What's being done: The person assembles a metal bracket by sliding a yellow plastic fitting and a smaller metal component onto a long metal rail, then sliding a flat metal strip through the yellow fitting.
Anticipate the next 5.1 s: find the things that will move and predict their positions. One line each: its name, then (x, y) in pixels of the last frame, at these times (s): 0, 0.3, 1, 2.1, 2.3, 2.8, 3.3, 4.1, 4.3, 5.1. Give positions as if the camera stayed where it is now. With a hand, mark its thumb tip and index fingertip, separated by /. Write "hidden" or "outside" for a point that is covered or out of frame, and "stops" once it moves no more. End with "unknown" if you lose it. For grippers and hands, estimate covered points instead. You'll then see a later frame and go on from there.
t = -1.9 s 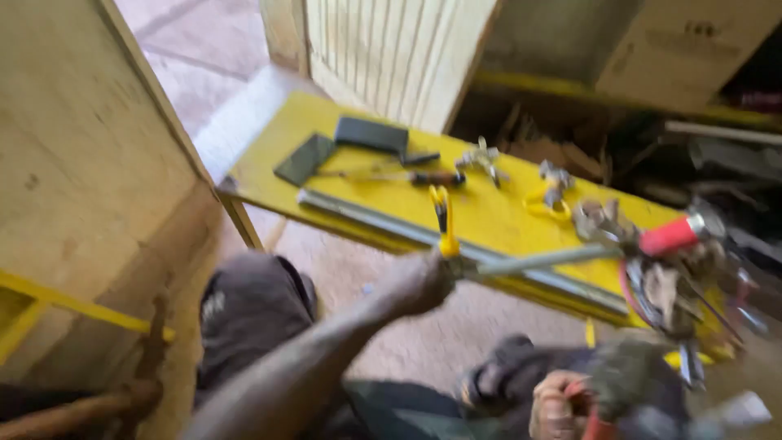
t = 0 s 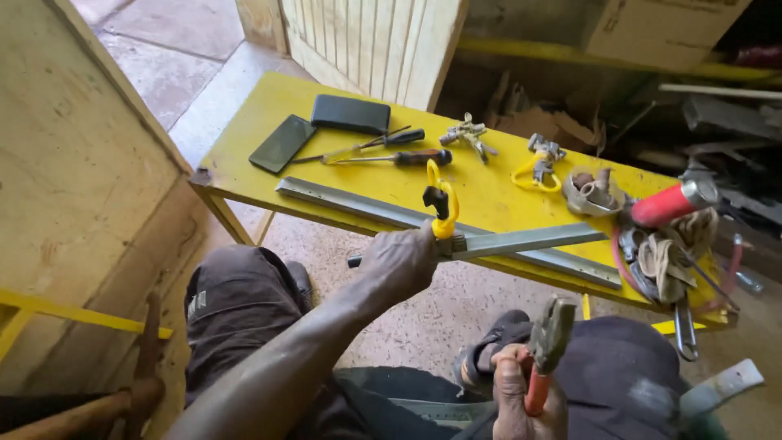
yellow sprinkler fitting with black pipe: (444, 229) (447, 251) (464, 289) (461, 280) (467, 284) (459, 285) (454, 286) (423, 245) (424, 251) (436, 257)
short grey metal angle strip: (513, 242) (523, 266) (555, 305) (574, 297) (580, 299) (550, 297) (516, 292) (466, 231) (472, 227) (458, 215)
red-handled pliers: (545, 357) (561, 365) (617, 320) (639, 327) (644, 333) (626, 312) (592, 284) (541, 225) (538, 212) (539, 216)
left hand: (430, 249)/(430, 252) (431, 258)/(434, 250) (480, 304)/(462, 297) (478, 297)/(466, 297) (489, 297)/(474, 305) (484, 298)/(466, 321) (485, 301)/(466, 313) (454, 244)/(447, 265) (457, 251)/(449, 268) (467, 247)/(457, 258)
right hand: (510, 367)/(501, 375) (520, 360)/(511, 365) (548, 320)/(564, 320) (540, 308)/(545, 310) (542, 310)/(547, 318) (535, 306)/(546, 301) (526, 293)/(537, 285) (533, 263)/(557, 236) (531, 241)/(550, 219) (454, 285)/(450, 275)

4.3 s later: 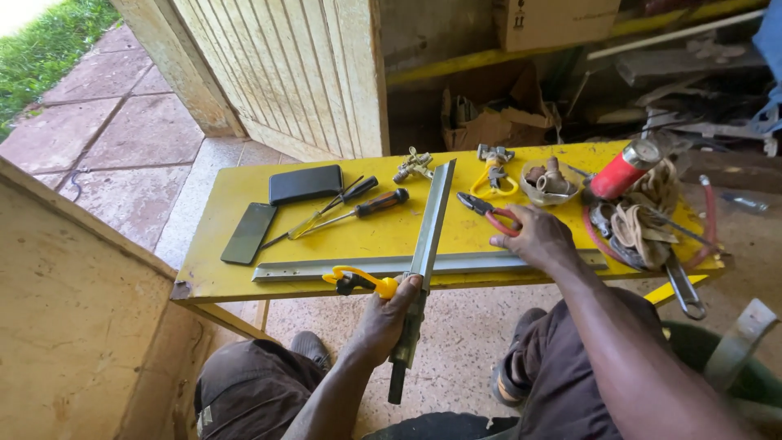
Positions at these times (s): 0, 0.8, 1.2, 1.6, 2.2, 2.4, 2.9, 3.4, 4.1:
yellow sprinkler fitting with black pipe: (387, 288) (397, 292) (429, 283) (423, 299) (426, 294) (438, 304) (460, 309) (492, 318) (488, 330)
short grey metal angle strip: (425, 251) (405, 245) (397, 246) (384, 275) (373, 286) (376, 291) (382, 297) (430, 311) (446, 323)
left hand: (416, 279)/(418, 296) (423, 274)/(420, 285) (399, 280)/(429, 277) (412, 275)/(421, 289) (411, 277)/(434, 286) (424, 287)/(438, 290) (438, 304)/(464, 292) (476, 363)/(463, 374) (468, 341)/(462, 325)
right hand: (492, 241)/(505, 213) (418, 317)/(418, 305) (454, 313)/(442, 294) (461, 309)/(447, 304) (457, 296)/(441, 283) (466, 293)/(452, 281) (485, 288)/(467, 287) (511, 287)/(499, 286) (496, 294)/(490, 283)

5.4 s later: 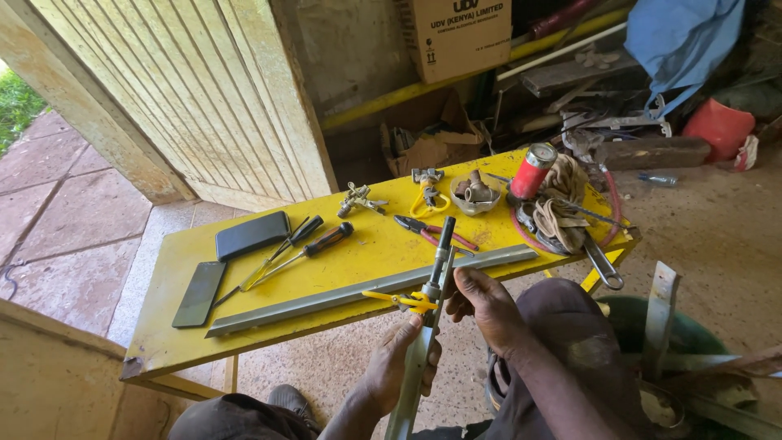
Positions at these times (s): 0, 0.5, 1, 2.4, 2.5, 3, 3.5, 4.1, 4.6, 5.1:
yellow sprinkler fitting with black pipe: (422, 302) (425, 305) (436, 313) (455, 322) (456, 322) (455, 322) (450, 318) (393, 280) (363, 263) (365, 265)
short grey metal angle strip: (418, 351) (424, 354) (419, 369) (405, 337) (403, 338) (402, 338) (399, 332) (387, 363) (384, 337) (386, 339)
left hand: (418, 315)/(435, 343) (422, 322)/(445, 349) (429, 327)/(440, 355) (437, 326)/(421, 326) (437, 326)/(420, 327) (435, 324)/(416, 323) (430, 321)/(413, 314) (392, 300)/(403, 312) (364, 284)/(391, 301) (365, 286)/(397, 301)
right hand: (457, 272)/(441, 291) (468, 270)/(447, 265) (487, 281)/(467, 247) (483, 256)/(471, 247) (482, 255)/(471, 246) (485, 255)/(473, 247) (513, 234)/(464, 245) (523, 240)/(476, 245) (504, 249)/(464, 259) (504, 250)/(464, 260)

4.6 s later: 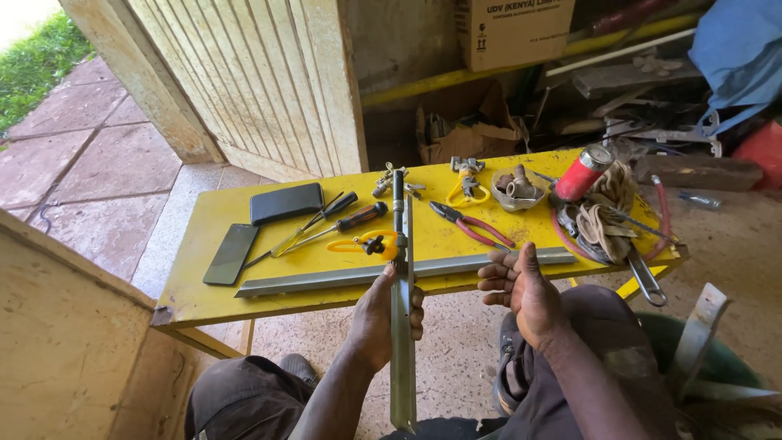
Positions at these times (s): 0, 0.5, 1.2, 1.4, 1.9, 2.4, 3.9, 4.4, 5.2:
yellow sprinkler fitting with black pipe: (390, 244) (392, 247) (398, 251) (402, 253) (405, 252) (405, 253) (412, 253) (447, 276) (459, 276)
short grey metal angle strip: (402, 320) (404, 322) (409, 325) (411, 327) (413, 326) (413, 326) (417, 323) (424, 318) (428, 318)
left hand: (388, 266)/(413, 286) (390, 267)/(419, 287) (398, 270)/(424, 294) (401, 271)/(427, 295) (404, 270)/(428, 295) (403, 271)/(429, 296) (409, 272)/(433, 292) (438, 290)/(442, 297) (442, 294)/(445, 286)
right hand: (535, 249)/(489, 254) (535, 250)/(489, 256) (525, 253)/(482, 259) (520, 255)/(477, 262) (506, 259)/(467, 269) (501, 261)/(465, 271) (480, 273)/(462, 273) (450, 295)/(448, 277) (454, 289)/(456, 274)

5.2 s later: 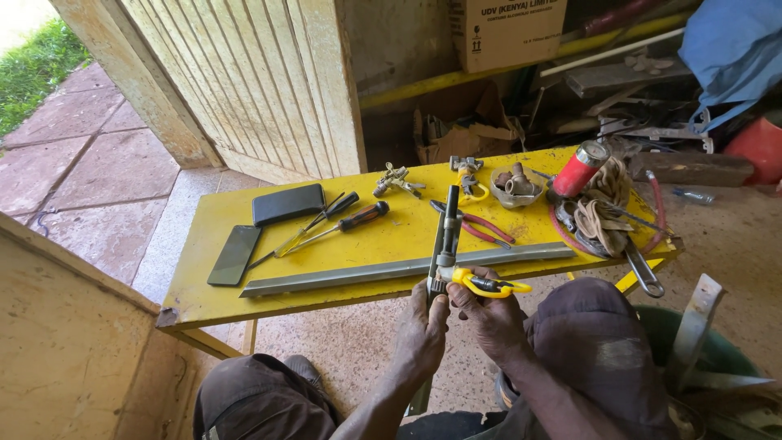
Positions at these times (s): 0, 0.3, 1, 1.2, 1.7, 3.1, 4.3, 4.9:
yellow sprinkler fitting with black pipe: (459, 276) (465, 272) (496, 257) (504, 254) (546, 230) (505, 246) (514, 242) (513, 243)
short grey metal angle strip: (429, 318) (433, 318) (433, 314) (435, 316) (452, 305) (457, 327) (454, 318) (452, 321)
left hand: (443, 294)/(446, 286) (440, 294)/(453, 285) (436, 308)/(445, 294) (442, 304)/(447, 295) (454, 311)/(454, 293) (471, 323)/(467, 328) (476, 323)/(463, 304) (475, 322)/(463, 303)
right hand: (454, 288)/(456, 274) (461, 284)/(458, 271) (493, 267)/(484, 266) (503, 265)/(497, 260) (549, 236)/(536, 221) (502, 261)/(498, 226) (511, 265)/(500, 233) (511, 268)/(500, 227)

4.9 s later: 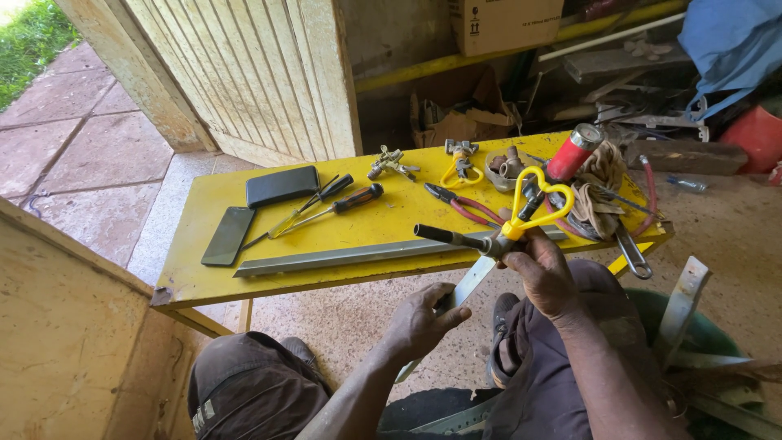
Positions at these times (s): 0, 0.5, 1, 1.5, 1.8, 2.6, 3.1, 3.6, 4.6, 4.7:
yellow sprinkler fitting with black pipe: (511, 231) (481, 250) (503, 237) (551, 227) (555, 228) (568, 223) (655, 226) (781, 173) (498, 231) (497, 234)
short grey metal angle strip: (448, 308) (448, 308) (442, 306) (386, 213) (374, 225) (369, 234) stops
long grey metal angle rail: (402, 249) (402, 249) (402, 249) (402, 249) (402, 249) (412, 260) (414, 263) (467, 261) (422, 329) (423, 333)
left hand: (472, 310)/(459, 291) (465, 314)/(454, 293) (465, 310)/(454, 292) (352, 179)/(353, 195) (339, 215)/(343, 227) (413, 278)/(398, 249) (410, 278)/(392, 253) (442, 291)/(426, 263) (432, 326)/(438, 319) (432, 326)/(438, 317)
right hand: (508, 256)/(498, 215) (475, 273)/(475, 241) (491, 262)/(495, 234) (528, 244)/(538, 221) (536, 241)/(546, 219) (548, 235)/(560, 218) (629, 234)/(640, 211) (729, 202)/(739, 152) (492, 254)/(487, 225) (492, 255)/(486, 226)

